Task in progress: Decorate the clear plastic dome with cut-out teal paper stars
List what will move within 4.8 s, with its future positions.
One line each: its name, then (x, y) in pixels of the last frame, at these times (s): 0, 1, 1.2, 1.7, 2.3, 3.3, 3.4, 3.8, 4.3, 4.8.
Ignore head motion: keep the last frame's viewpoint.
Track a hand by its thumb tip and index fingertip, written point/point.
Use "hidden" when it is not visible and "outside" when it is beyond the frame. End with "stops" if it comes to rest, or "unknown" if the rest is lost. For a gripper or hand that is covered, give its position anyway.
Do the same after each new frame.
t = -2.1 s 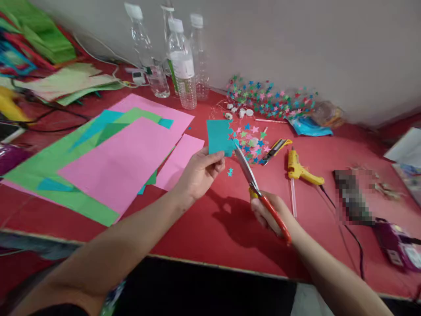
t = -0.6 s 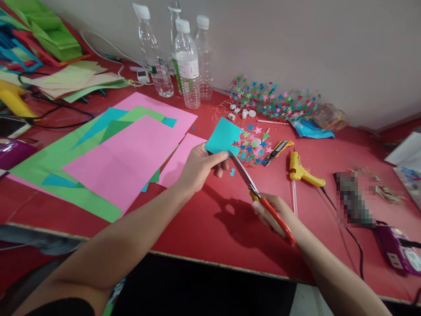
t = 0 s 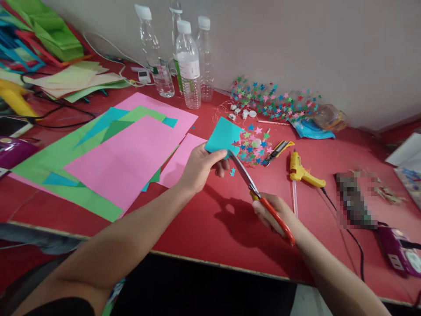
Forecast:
small teal paper sheet: (225, 137) (219, 145) (219, 145) (219, 145) (231, 133) (241, 143) stops
left hand: (229, 152)/(226, 159) (237, 159)/(234, 167) (237, 159)/(234, 168) (236, 159)/(233, 168) (230, 152)/(229, 158) (227, 152)/(225, 159) stops
right hand: (247, 202)/(261, 213) (251, 205)/(253, 219) (251, 203)/(253, 219) (247, 204)/(258, 217) (247, 203)/(257, 215) (249, 207)/(259, 217) (250, 205)/(259, 216) (248, 205)/(261, 216) (247, 205)/(262, 217) (247, 203)/(257, 215)

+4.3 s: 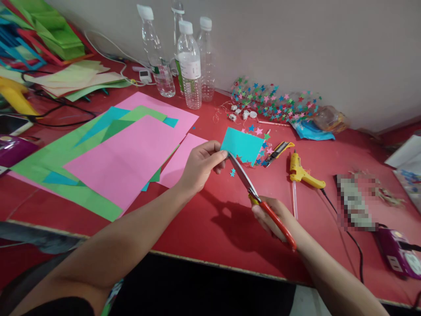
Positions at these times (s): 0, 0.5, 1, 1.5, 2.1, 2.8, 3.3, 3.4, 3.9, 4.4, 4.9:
small teal paper sheet: (241, 145) (239, 143) (234, 137) (233, 137) (235, 136) (243, 149) (240, 151) (241, 151) (244, 156) stops
left hand: (227, 152)/(224, 160) (227, 152)/(225, 161) (232, 156)/(232, 163) (234, 156)/(234, 163) (231, 155)/(232, 161) (227, 148)/(226, 152) (225, 149)/(224, 153) (226, 150)/(226, 154) (228, 153)/(229, 157) stops
right hand: (248, 205)/(262, 217) (247, 203)/(257, 216) (251, 205)/(254, 219) (246, 202)/(254, 220) (246, 205)/(256, 217) stops

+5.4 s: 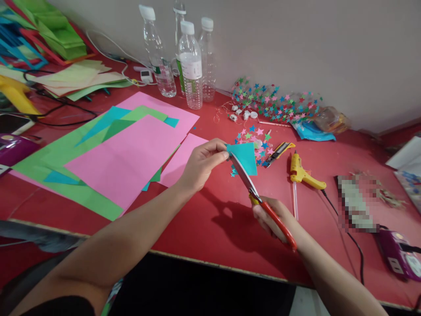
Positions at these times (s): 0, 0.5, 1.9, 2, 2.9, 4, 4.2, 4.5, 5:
small teal paper sheet: (244, 158) (244, 159) (242, 161) (242, 160) (247, 153) (248, 154) (248, 154) (239, 162) (231, 161)

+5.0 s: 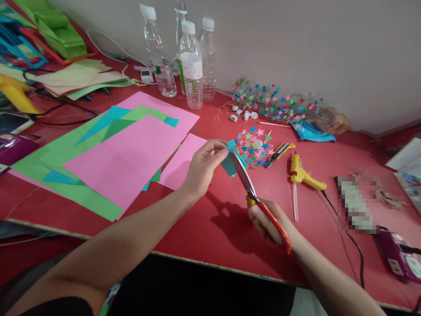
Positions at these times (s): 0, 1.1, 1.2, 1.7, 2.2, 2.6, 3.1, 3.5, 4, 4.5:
small teal paper sheet: (231, 162) (230, 162) (230, 162) (230, 161) (229, 162) (230, 163) (231, 163) (230, 163) (228, 165) (239, 164)
left hand: (228, 151)/(227, 152) (229, 152)/(228, 156) (229, 152)/(228, 156) (228, 152)/(227, 156) (228, 152)/(227, 156) (230, 154)/(229, 158) (229, 154)/(229, 158) (229, 154)/(229, 157) (229, 155)/(227, 159) (231, 158)/(231, 161)
right hand: (249, 205)/(254, 221) (249, 206)/(261, 217) (248, 206)/(260, 218) (247, 206)/(260, 218) (248, 207)/(263, 218) (248, 205)/(261, 217) (247, 206)/(262, 219) (247, 206)/(260, 217) (257, 208)/(258, 219) (257, 206)/(258, 217)

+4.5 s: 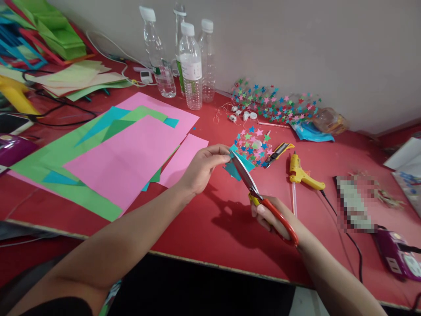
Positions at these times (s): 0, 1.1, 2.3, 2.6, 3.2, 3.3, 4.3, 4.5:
red and yellow scissors: (257, 195) (257, 194) (259, 192) (272, 188) (272, 183) (269, 182) (255, 185) (252, 189)
small teal paper sheet: (239, 164) (246, 164) (239, 162) (240, 173) (205, 142) (205, 142) (200, 142) (200, 142)
left hand: (231, 158)/(231, 161) (233, 159)/(230, 165) (228, 157)/(226, 162) (232, 164)/(227, 168) (200, 140)/(200, 144) unknown
right hand: (256, 205)/(257, 217) (253, 209)/(261, 215) (250, 202)/(256, 211) (257, 192)/(263, 200) (259, 185)/(268, 195) (257, 186)/(267, 195) (262, 195)/(263, 189) (261, 199)/(262, 189)

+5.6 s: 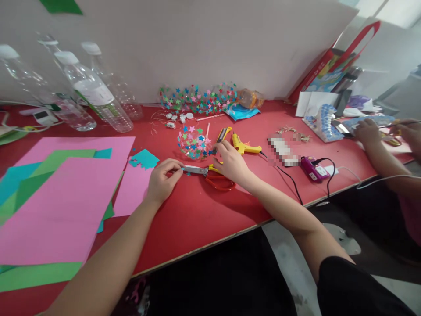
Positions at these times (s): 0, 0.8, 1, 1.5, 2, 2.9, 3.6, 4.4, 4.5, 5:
yellow hot glue gun: (242, 147) (242, 147) (238, 143) (240, 130) (212, 167) (209, 173) (212, 166) (218, 164) (216, 165) (213, 168)
teal paper star: (188, 174) (188, 174) (190, 174) (194, 176) (199, 177) hidden (200, 178) (179, 162) stops
left hand: (181, 170)/(180, 175) (184, 171)/(183, 177) (185, 171)/(184, 177) (186, 171)/(185, 176) (195, 177)/(194, 180) (198, 176)/(197, 182) (195, 178)/(194, 183) (176, 163)/(177, 168) (176, 163)/(178, 169) (179, 165)/(180, 169)
right hand: (215, 159)/(212, 151) (206, 160)/(203, 152) (237, 147)/(232, 141) (237, 144)/(237, 138) (198, 174)/(203, 175) (201, 176)/(204, 177) (201, 174)/(202, 175) (204, 170)/(205, 171) (202, 173)/(201, 171) (201, 175)/(201, 176)

